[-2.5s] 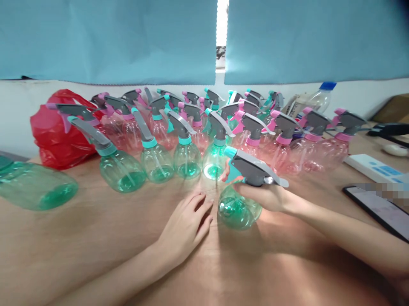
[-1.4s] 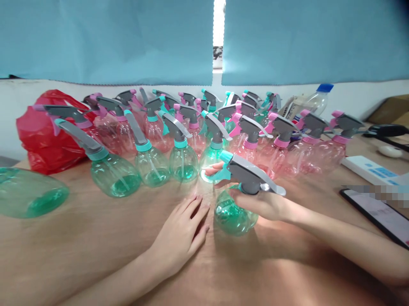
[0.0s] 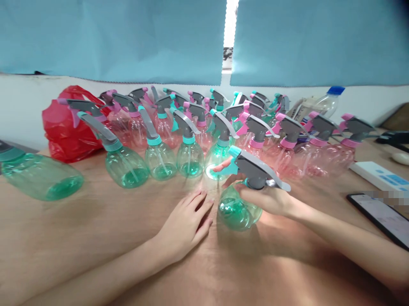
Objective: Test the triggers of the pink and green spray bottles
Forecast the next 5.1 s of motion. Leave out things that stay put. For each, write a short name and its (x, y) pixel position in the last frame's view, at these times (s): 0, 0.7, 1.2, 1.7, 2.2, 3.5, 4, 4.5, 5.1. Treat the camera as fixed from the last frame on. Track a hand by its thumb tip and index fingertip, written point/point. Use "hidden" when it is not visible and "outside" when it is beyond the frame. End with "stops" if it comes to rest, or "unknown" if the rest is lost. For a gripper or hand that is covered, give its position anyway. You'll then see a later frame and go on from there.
right hand: (242, 190)/(216, 163) (242, 188)/(232, 182) (240, 187)/(215, 158) (239, 187)/(214, 158) (239, 185)/(215, 154) (241, 187)/(239, 184) (240, 187)/(216, 160) (240, 188)/(214, 157) (240, 188)/(218, 166)

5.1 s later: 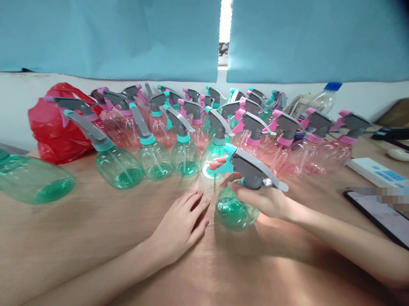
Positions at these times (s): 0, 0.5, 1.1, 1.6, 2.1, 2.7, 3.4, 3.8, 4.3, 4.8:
green spray bottle with teal collar: (239, 201) (239, 201) (240, 202) (239, 201) (239, 202) (238, 201) (240, 204) (240, 205) (237, 207) (176, 236)
left hand: (206, 218)/(212, 201) (206, 219)/(211, 201) (206, 219)/(211, 201) (206, 218)/(212, 202) (206, 218)/(211, 202) (206, 219)/(212, 202) (207, 219)/(212, 202) (206, 218)/(211, 202) (208, 218)/(212, 203) (175, 222)/(184, 203)
right hand: (236, 188)/(213, 166) (237, 189)/(212, 168) (238, 186)/(227, 180) (236, 187)/(212, 156) (236, 187)/(214, 165) (236, 187)/(213, 165) (237, 188)/(223, 173) (238, 188)/(234, 184) (233, 188)/(216, 172) (178, 201)/(163, 184)

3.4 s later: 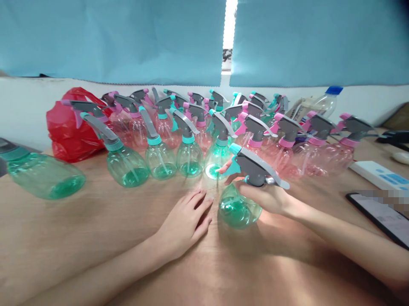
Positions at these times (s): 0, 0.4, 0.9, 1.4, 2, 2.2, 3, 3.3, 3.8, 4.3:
green spray bottle with teal collar: (242, 200) (242, 201) (241, 200) (203, 209) (88, 217) (79, 203) (92, 178) (95, 175) (85, 176) (84, 168)
green spray bottle with teal collar: (126, 162) (126, 162) (126, 162) (126, 162) (126, 162) (126, 162) (126, 162) (124, 169) (124, 174) (159, 207)
left hand: (209, 217)/(214, 201) (209, 216)/(214, 201) (211, 216)/(214, 202) (179, 218)/(188, 200) (73, 232)/(63, 208) (58, 215)/(51, 197) (78, 183)/(64, 168) (81, 180)/(69, 166) (66, 185)/(50, 165) (158, 241)/(144, 193)
right hand: (239, 186)/(226, 171) (239, 186)/(236, 182) (236, 186)/(219, 171) (184, 196)/(170, 180) outside/(19, 187) (59, 205)/(83, 177) (99, 183)/(126, 149) (101, 175)/(119, 149) (96, 183)/(119, 156) (135, 229)/(155, 188)

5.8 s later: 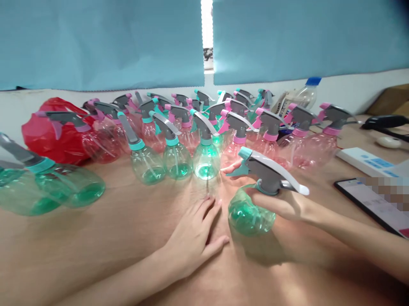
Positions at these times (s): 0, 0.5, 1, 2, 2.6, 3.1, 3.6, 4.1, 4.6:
green spray bottle with teal collar: (254, 206) (255, 203) (252, 199) (251, 197) (252, 197) (255, 199) stops
right hand: (252, 191)/(243, 185) (256, 188)/(259, 192) (255, 187)/(254, 189) (251, 188)/(228, 167) (254, 190)/(228, 167) (253, 187)/(239, 178) (255, 188)/(261, 190) (251, 192)/(232, 178) (245, 189)/(225, 165)

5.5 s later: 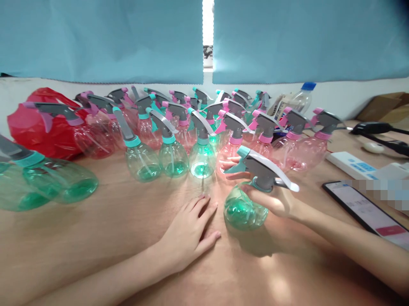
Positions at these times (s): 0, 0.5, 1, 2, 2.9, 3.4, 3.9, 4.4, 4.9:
right hand: (237, 189)/(219, 167) (241, 191)/(220, 170) (248, 190)/(241, 185) (243, 190)/(220, 164) (244, 193)/(218, 164) (246, 193)/(224, 167) (247, 190)/(237, 178) (243, 189)/(222, 168) (243, 189)/(224, 155)

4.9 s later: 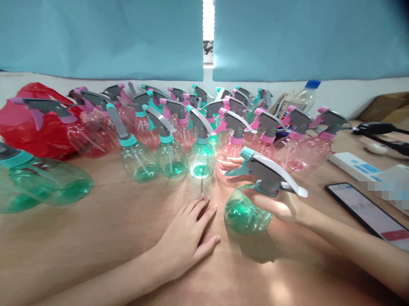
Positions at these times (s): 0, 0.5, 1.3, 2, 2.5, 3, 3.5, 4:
green spray bottle with teal collar: (251, 205) (250, 205) (251, 205) (252, 206) (251, 206) (250, 209) (228, 216) (106, 242)
left hand: (217, 238)/(218, 208) (217, 238)/(218, 207) (218, 238)/(218, 208) (217, 237)/(218, 208) (218, 237)/(217, 207) (219, 243)/(219, 209) (218, 246)/(216, 203) (133, 244)/(122, 211)
right hand: (245, 192)/(225, 156) (243, 191)/(226, 151) (247, 192)/(224, 153) (253, 191)/(250, 193) (248, 196)/(224, 170) (243, 195)/(219, 164) (223, 201)/(202, 172) (67, 234)/(73, 195)

